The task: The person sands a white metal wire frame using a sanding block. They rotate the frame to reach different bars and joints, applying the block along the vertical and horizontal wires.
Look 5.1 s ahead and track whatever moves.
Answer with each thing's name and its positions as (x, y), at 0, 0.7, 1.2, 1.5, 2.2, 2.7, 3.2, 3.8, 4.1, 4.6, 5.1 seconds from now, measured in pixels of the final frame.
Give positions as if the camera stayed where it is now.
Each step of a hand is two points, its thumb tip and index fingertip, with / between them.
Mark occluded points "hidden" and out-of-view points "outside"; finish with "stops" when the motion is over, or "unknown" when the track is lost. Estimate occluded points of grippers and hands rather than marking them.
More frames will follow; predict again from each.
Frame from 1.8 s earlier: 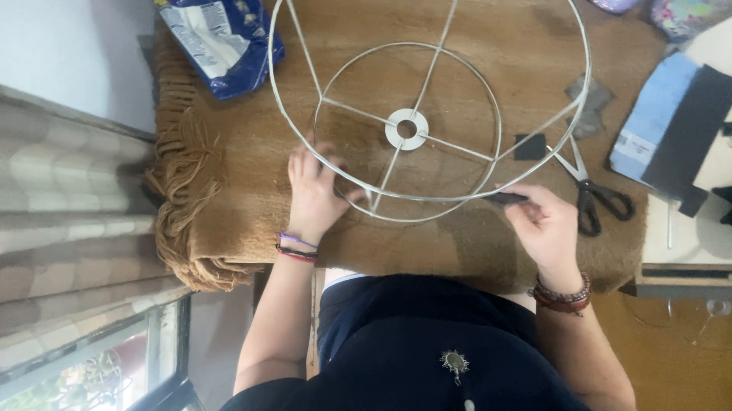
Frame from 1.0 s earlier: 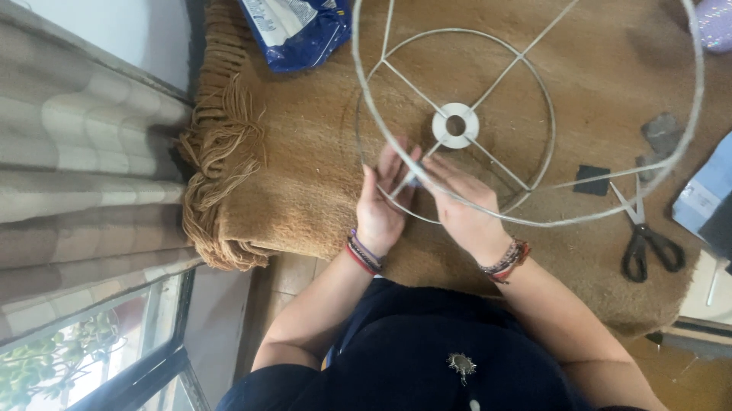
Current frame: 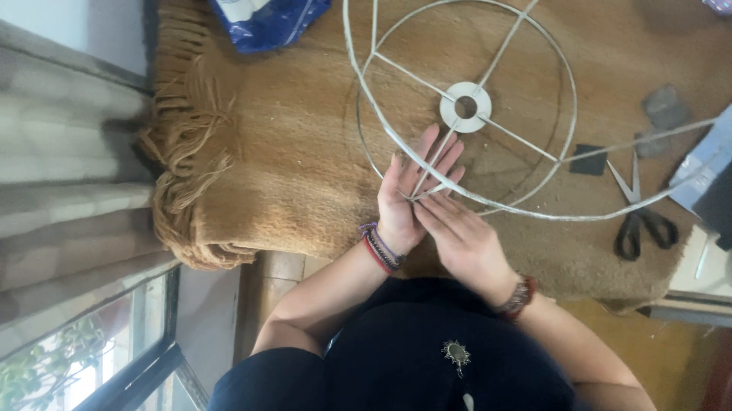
white wire lampshade frame: (465, 92) (479, 92) (501, 91) (551, 107) (584, 120) (584, 117) (588, 109) (562, 123) (547, 123) (540, 118) (550, 118)
small blue-backed sandpaper piece: hidden hidden (476, 211) (560, 220) (650, 194) (598, 206) (569, 196) hidden hidden hidden (590, 211)
left hand: (391, 158)/(435, 129) (396, 157)/(448, 134) (411, 152)/(464, 123) (482, 229)/(471, 209) (563, 252)/(551, 230) (556, 247)/(545, 232) (551, 234)/(536, 223) (538, 249)/(534, 237) (529, 247)/(529, 240) (517, 243)/(525, 229) (515, 247)/(533, 226)
right hand: (440, 221)/(415, 208) (491, 229)/(469, 212) (501, 238)/(474, 214) (579, 242)/(555, 223) (645, 245)/(614, 205) (597, 239)/(576, 220) (620, 211)/(601, 190) (590, 259)/(562, 236) (574, 262)/(548, 241) (576, 257)/(555, 232) (602, 227)/(593, 216)

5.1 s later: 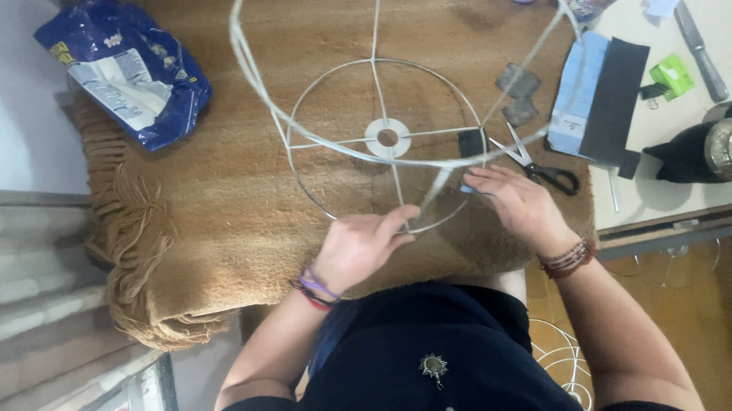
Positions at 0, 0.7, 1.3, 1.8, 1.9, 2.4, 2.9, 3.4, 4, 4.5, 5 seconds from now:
white wire lampshade frame: (388, 126) (375, 118) (374, 119) (372, 119) (370, 116) (376, 117) (380, 116) (385, 114) (384, 114) (386, 110) (383, 103)
small blue-backed sandpaper piece: (468, 186) (433, 195) (444, 173) (456, 165) (466, 139) hidden hidden hidden (431, 212) (415, 213) (417, 200)
left hand: (409, 236)/(411, 214) (383, 226)/(378, 227) (384, 224)/(378, 226) (374, 226)/(370, 230) (376, 226)/(371, 229) (388, 228)/(382, 227) (394, 228)/(390, 225) (395, 228)/(389, 226) (403, 227)/(395, 196) (396, 220)/(385, 187) (385, 206)/(382, 176)
right hand: (482, 196)/(472, 189) (461, 205)/(441, 187) (474, 205)/(440, 185) (475, 180)/(450, 169) (490, 169)/(459, 154) (475, 188)/(452, 183) (472, 199)/(451, 197) (479, 189)/(453, 184) (448, 219)/(426, 214) (434, 231)/(419, 215) (443, 221)/(434, 218)

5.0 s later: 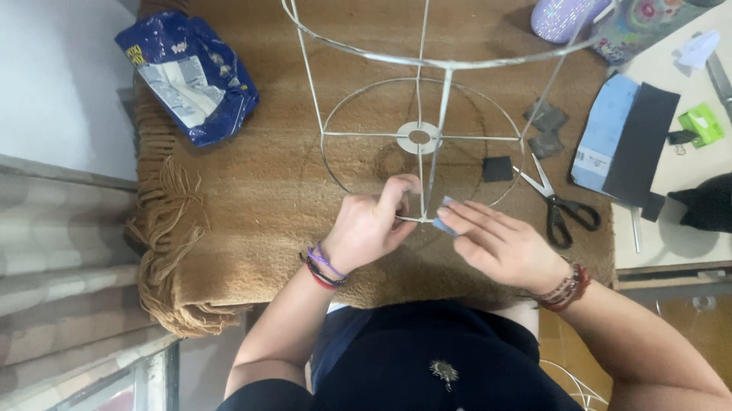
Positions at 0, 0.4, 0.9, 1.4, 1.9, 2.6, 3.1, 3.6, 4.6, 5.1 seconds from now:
white wire lampshade frame: (420, 127) (419, 127) (410, 136) (406, 136) (404, 137) (404, 141) (403, 140) (408, 138) (461, 106) (462, 106)
small blue-backed sandpaper piece: (443, 219) (443, 224) (440, 193) (394, 193) (393, 183) (391, 189) (382, 200) (392, 186) (424, 207) (428, 198)
left hand: (410, 222)/(411, 193) (406, 224)/(403, 194) (406, 226)/(393, 219) (401, 227)/(392, 223) (400, 226)/(390, 225) (400, 228)/(389, 227) (404, 232)/(392, 230) (399, 224)/(389, 224) (405, 207)/(402, 204) (404, 207)/(400, 204)
right hand: (465, 241)/(458, 237) (460, 243)/(457, 248) (452, 206)/(442, 196) (432, 213)/(400, 204) (426, 201)/(400, 194) (409, 207)/(400, 204) (417, 215)/(391, 212) (418, 192)/(392, 195) (463, 226)/(428, 211) (470, 217)/(434, 205)

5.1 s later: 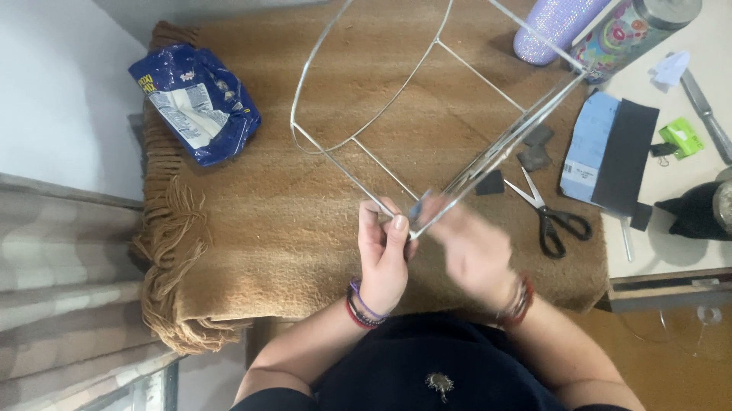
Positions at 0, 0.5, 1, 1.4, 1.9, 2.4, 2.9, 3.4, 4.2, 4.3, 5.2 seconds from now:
white wire lampshade frame: (448, 120) (445, 119) (440, 123) (445, 125) (426, 113) (474, 126) (419, 127) (432, 143) (369, 155) (367, 157) (391, 179)
small blue-backed sandpaper piece: (420, 207) (433, 183) (401, 222) (404, 233) (514, 207) (544, 214) (466, 158) (493, 185) (437, 232) (431, 234) (382, 227)
left hand: (397, 217)/(393, 214) (392, 223)/(391, 221) (401, 258)/(378, 229) (417, 262)/(379, 240) (407, 229)/(372, 226) (362, 221)/(372, 244) (363, 273)/(340, 244) (403, 244)/(393, 230) (295, 215)/(312, 180) (324, 246)/(330, 205) (363, 245)/(366, 242)
right hand: (459, 224)/(425, 213) (461, 202)/(429, 195) (422, 231)/(407, 217) (425, 244)/(405, 234) (530, 223)/(514, 213) (569, 225)/(553, 216) (484, 164)/(466, 157) (510, 179)/(504, 175) (424, 234)/(425, 222) (420, 237)/(420, 226) (387, 244)/(377, 238)

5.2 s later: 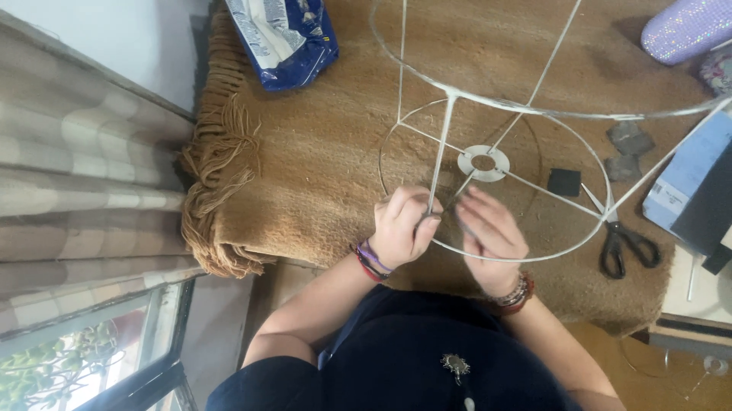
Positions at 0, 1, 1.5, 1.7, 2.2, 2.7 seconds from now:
white wire lampshade frame: (484, 152) (505, 149) (551, 114) (547, 97) (530, 97) (533, 103)
small blue-backed sandpaper piece: (456, 201) (476, 194) (486, 190) (502, 184) (487, 197) hidden
left hand: (433, 215)/(434, 212) (452, 208)/(449, 225) (432, 183)/(451, 216) (446, 187)/(458, 213) (487, 263)/(454, 231) (492, 258)/(456, 217)
right hand: (457, 220)/(447, 211) (471, 224)/(445, 205) (505, 209)/(482, 191) (524, 196)/(495, 181) (502, 230)/(478, 209) (502, 220)/(493, 198)

